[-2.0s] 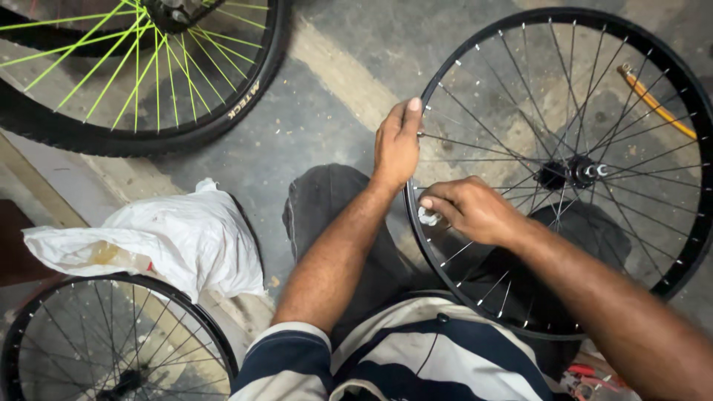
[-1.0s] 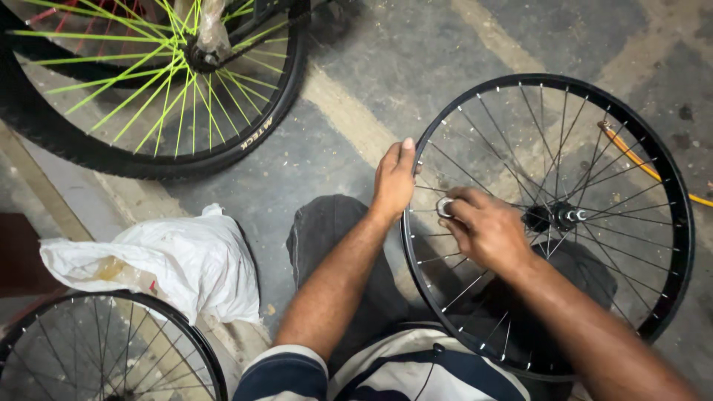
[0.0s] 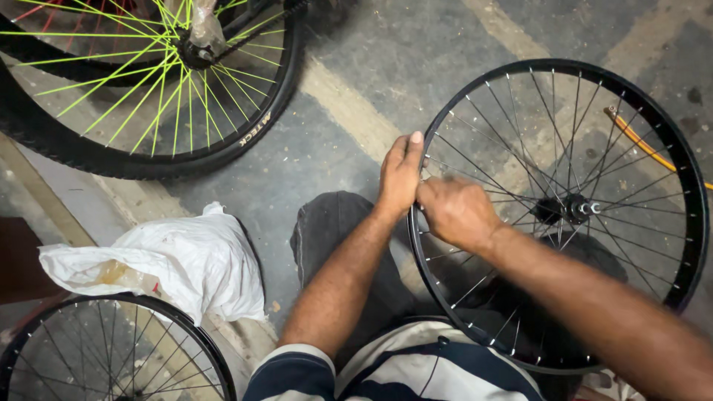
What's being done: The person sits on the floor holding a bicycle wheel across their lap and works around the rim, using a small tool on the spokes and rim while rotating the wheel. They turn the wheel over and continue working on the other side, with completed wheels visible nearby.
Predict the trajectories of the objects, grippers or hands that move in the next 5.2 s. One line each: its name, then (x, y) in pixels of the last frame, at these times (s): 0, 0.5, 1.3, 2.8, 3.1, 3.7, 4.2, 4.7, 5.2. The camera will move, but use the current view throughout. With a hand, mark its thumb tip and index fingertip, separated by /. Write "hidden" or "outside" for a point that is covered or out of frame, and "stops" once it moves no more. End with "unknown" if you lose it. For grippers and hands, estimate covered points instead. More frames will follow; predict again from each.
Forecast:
black spoked bicycle wheel: (559, 211) (566, 213) (564, 213) (606, 153) (494, 188) (455, 196) (467, 178) (456, 190) (457, 191)
small round metal spoke wrench: (425, 207) (423, 206) (420, 210) (646, 171) (558, 205) hidden hidden hidden hidden
left hand: (417, 136)/(423, 144) (420, 140)/(422, 145) (420, 143)/(421, 147) (566, 197)/(556, 149) (487, 192)/(472, 162) (436, 166)/(429, 177) (439, 160)/(433, 165) (432, 164)/(423, 180) (434, 165)/(425, 179)
right hand: (424, 211)/(424, 196) (419, 221)/(417, 210) (418, 225)/(419, 214) (653, 170)/(641, 159) (556, 199)/(554, 192) (464, 189)/(452, 186) (481, 171)/(475, 167) (467, 181)/(457, 178) (465, 183)/(457, 185)

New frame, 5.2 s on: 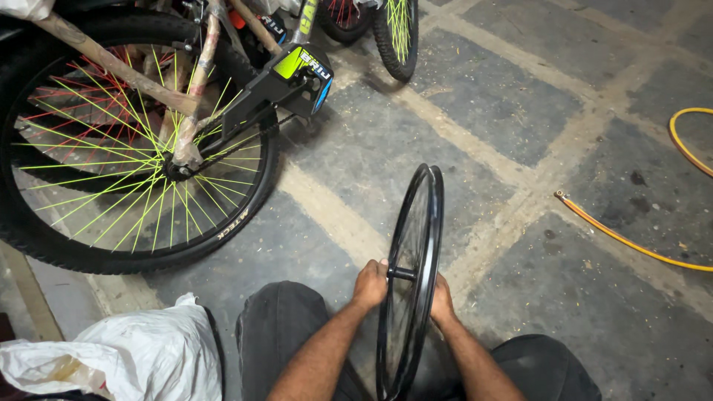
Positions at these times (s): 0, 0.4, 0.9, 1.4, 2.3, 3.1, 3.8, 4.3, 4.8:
black spoked bicycle wheel: (408, 275) (406, 276) (407, 256) (408, 237) (345, 193) (226, 180) (216, 191) stops
small round metal spoke wrench: hidden hidden hidden hidden (402, 290) (417, 309) (431, 295) (443, 316) (421, 307)
left hand: (388, 251)/(384, 265) (387, 250)/(382, 265) (414, 299)/(395, 243) (398, 266)/(389, 225) (336, 204)/(325, 178) (169, 147)/(126, 127) (244, 387)/(226, 372) outside unknown
right hand: (418, 267)/(412, 270) (415, 265)/(408, 266) (415, 250)/(400, 259) (389, 271)/(381, 277) (381, 287)/(391, 278) (398, 312)/(408, 302) (411, 300)/(422, 290) (427, 322)/(434, 309) (407, 304)/(403, 290)

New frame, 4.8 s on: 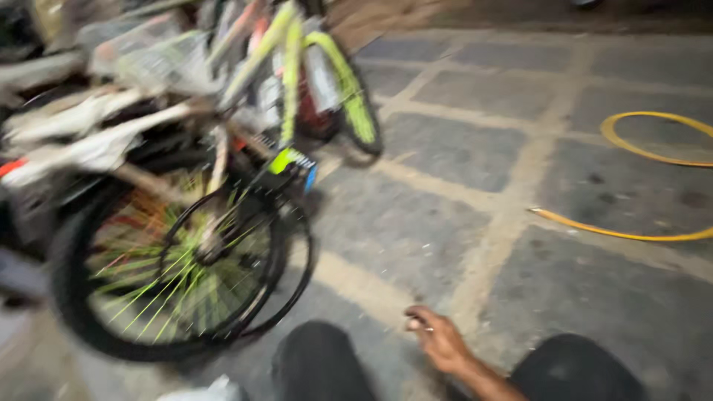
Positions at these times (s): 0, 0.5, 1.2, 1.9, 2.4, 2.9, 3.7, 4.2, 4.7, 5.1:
black spoked bicycle wheel: hidden hidden (390, 315) (378, 307) (412, 230) (431, 293) (489, 297) (481, 304) (482, 306) (466, 312)
right hand: (411, 324)/(406, 313) (417, 319)/(398, 306) (388, 326)/(401, 295) (396, 302)/(403, 281) (415, 249)/(444, 204) (457, 320)/(454, 301) (477, 237)/(506, 222) (460, 289)/(447, 255) (427, 341)/(406, 304) (431, 324)/(425, 298)

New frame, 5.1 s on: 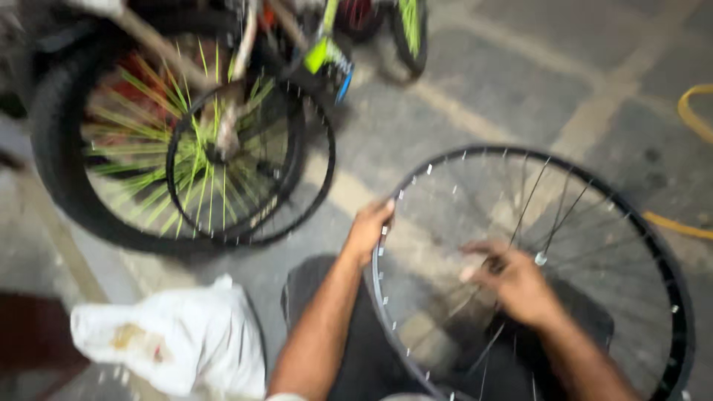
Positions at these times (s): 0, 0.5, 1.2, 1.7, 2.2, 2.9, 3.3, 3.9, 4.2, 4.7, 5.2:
black spoked bicycle wheel: (526, 281) (531, 261) (509, 252) (505, 260) (526, 259) (530, 274) (549, 268) stops
small round metal spoke wrench: hidden (487, 269) (471, 254) (462, 264) (483, 258) (521, 253) (508, 271) (500, 275) (497, 274) (495, 276) (476, 264)
left hand: (392, 202)/(392, 217) (379, 188)/(406, 193) (366, 200)/(384, 189) (367, 204)/(375, 183) (395, 189)/(403, 181) (408, 193)/(414, 176) (402, 187)/(416, 179) (379, 177)/(421, 178) (377, 178)/(419, 178) stops
right hand: (469, 279)/(466, 251) (483, 268)/(481, 260) (465, 252)/(467, 245) (460, 265)/(461, 259) (479, 259)/(481, 252) (535, 256)/(522, 249) (498, 283)/(512, 275) (491, 285)/(505, 277) (488, 284)/(501, 273) (483, 286)/(499, 279) (465, 275)/(482, 267)

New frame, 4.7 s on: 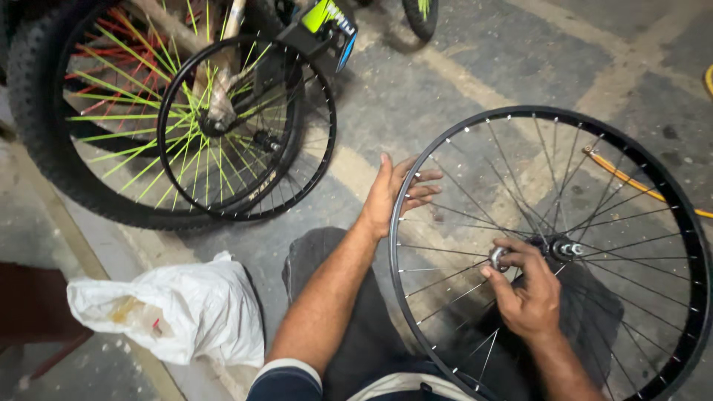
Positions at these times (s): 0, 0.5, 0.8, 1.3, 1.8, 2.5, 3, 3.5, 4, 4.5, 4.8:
black spoked bicycle wheel: (550, 250) (552, 251) (550, 245) (548, 243) (568, 254) (563, 258) (547, 268) (543, 260) (550, 265) stops
small round metal spoke wrench: (499, 258) (480, 246) (476, 209) (498, 189) (518, 185) (503, 196) (519, 232) (614, 274) (613, 282) (627, 282) (629, 283)
left hand: (381, 154)/(423, 156) (383, 158)/(420, 157) (411, 165)/(425, 167) (424, 176)/(423, 158) (420, 188)/(433, 177) (399, 166)/(435, 183) (418, 195)/(418, 189) (414, 197)/(414, 187) (379, 237)/(396, 234) (375, 272)/(392, 262) (389, 289)/(396, 272)
right hand: (486, 268)/(504, 261) (469, 258)/(487, 249) (465, 216)/(482, 199) (485, 190)/(506, 189) (505, 185)/(525, 183) (494, 198)/(512, 198) (509, 236)/(529, 222) (603, 273)/(623, 274) (598, 283)/(620, 292) (618, 291)/(625, 292) (619, 293)/(625, 290)

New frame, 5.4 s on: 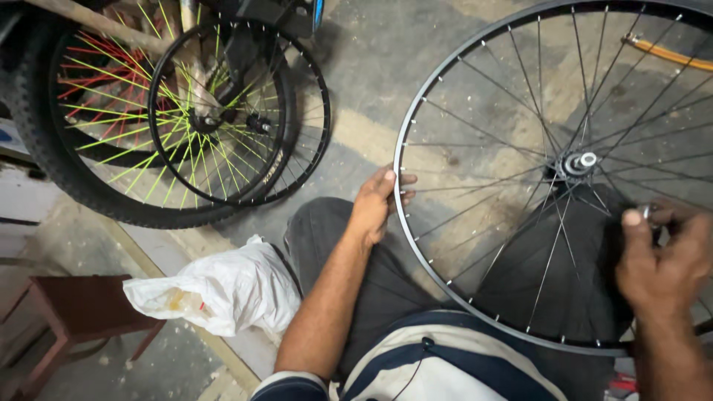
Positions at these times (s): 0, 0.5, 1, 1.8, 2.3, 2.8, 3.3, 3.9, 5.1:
black spoked bicycle wheel: (570, 169) (559, 180) (566, 178) (565, 185) (559, 182) (553, 180) (559, 184) stops
small round metal spoke wrench: (648, 214) (654, 202) (656, 219) (665, 183) (477, 239) (450, 237) (422, 251) (433, 251) (431, 249)
left hand: (390, 172)/(402, 165) (391, 108)/(405, 117) (395, 133)/(412, 132) (416, 110)/(422, 115) (419, 137)/(416, 130) stops
right hand: (635, 226)/(656, 232) (650, 210)/(667, 211) (650, 237)/(665, 239) (659, 191)/(681, 193) (482, 258)/(487, 238) (451, 255)/(449, 239) (435, 256)/(425, 244) (440, 263)/(436, 242) (436, 262)/(437, 237)

